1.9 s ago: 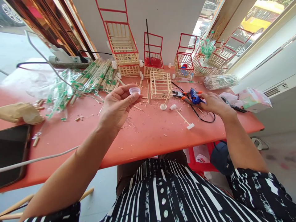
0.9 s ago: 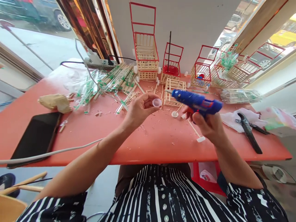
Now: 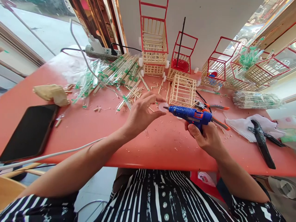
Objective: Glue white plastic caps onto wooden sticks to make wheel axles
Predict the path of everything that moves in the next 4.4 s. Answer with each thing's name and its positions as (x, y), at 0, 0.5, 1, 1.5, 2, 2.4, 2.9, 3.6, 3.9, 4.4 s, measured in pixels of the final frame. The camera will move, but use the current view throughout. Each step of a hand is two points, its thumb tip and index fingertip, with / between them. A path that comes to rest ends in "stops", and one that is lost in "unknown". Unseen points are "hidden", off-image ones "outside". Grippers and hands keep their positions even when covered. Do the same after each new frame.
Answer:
right hand: (187, 124)/(188, 130) (186, 124)/(188, 128) (185, 124)/(186, 124) (186, 124)/(185, 125) (185, 125)/(189, 128) (185, 125)/(189, 129) (185, 125)/(185, 124) (183, 125)/(188, 129) stops

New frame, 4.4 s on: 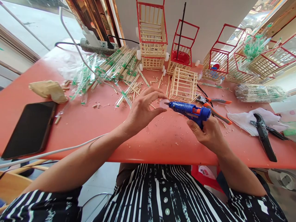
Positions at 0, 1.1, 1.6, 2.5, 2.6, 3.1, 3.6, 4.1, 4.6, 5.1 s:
right hand: (185, 120)/(190, 123) (185, 120)/(192, 125) (186, 121)/(193, 126) (185, 121)/(194, 126) (186, 121)/(194, 126) (185, 121)/(195, 126) (184, 121)/(197, 127) (189, 118)/(191, 123) (187, 120)/(197, 127) (185, 120)/(192, 125)

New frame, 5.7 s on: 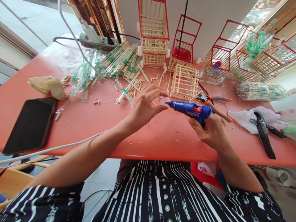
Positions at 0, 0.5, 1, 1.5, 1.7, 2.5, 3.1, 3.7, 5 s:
translucent white plastic cap: (166, 102) (166, 103) (166, 103) (166, 102) (166, 103) (166, 103) (166, 102) (166, 103) (164, 96)
blue hot glue gun: (191, 110) (192, 109) (193, 110) (191, 111) (191, 110) (191, 110) (192, 109) (192, 110) outside
left hand: (168, 104)/(168, 98) (167, 105)/(169, 99) (167, 105)/(169, 98) (168, 106)/(168, 99) (168, 106)/(168, 100) (168, 106)/(169, 99) (167, 105)/(169, 99) (167, 105)/(169, 99) (168, 101)/(166, 92)
right hand: (187, 118)/(197, 124) (187, 118)/(199, 126) (188, 117)/(198, 125) (185, 119)/(193, 123) (185, 118)/(195, 124) (186, 118)/(197, 125) (189, 117)/(197, 124) (189, 117)/(195, 123) (259, 101)/(278, 90)

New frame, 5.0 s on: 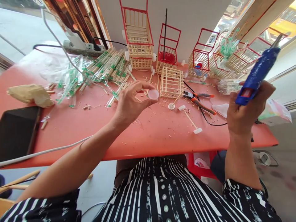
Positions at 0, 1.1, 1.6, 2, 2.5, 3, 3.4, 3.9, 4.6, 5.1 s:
translucent white plastic cap: (153, 94) (154, 96) (156, 98) (156, 99) (158, 102) (163, 109) (165, 111) (166, 112) stops
blue hot glue gun: (257, 74) (206, 100) stops
wooden stick with one white cap: (175, 101) (175, 101) (178, 99) (209, 90) (228, 83) (198, 95) (190, 99) (188, 99) (187, 100) (185, 100)
left hand: (157, 99)/(155, 91) (158, 99)/(156, 92) (158, 102)/(157, 94) (158, 102)/(157, 96) (160, 105)/(159, 98) (166, 112)/(166, 105) (168, 114)/(168, 107) (168, 115)/(168, 109) stops
right hand: (232, 92)/(244, 83) (198, 107)/(192, 102) (188, 98)/(178, 90) (214, 79)/(217, 74) (209, 78)/(205, 82) (183, 99)/(176, 104) (176, 103)/(172, 108) (175, 105)/(170, 110) (174, 107)/(170, 111) (172, 108)/(169, 112)

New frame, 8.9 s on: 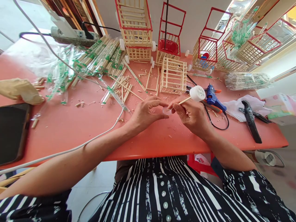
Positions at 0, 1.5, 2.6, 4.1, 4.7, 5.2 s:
translucent white plastic cap: (167, 111) (165, 116) stops
wooden stick with one white cap: (187, 99) (177, 105) (171, 105) stops
left hand: (168, 115)/(170, 107) (165, 117)/(168, 114) (166, 115)/(169, 115) (171, 112)/(169, 114) (165, 118)/(166, 117) (165, 117)/(166, 115)
right hand: (172, 106)/(168, 111) (166, 111)/(168, 114) (162, 110)/(165, 114) stops

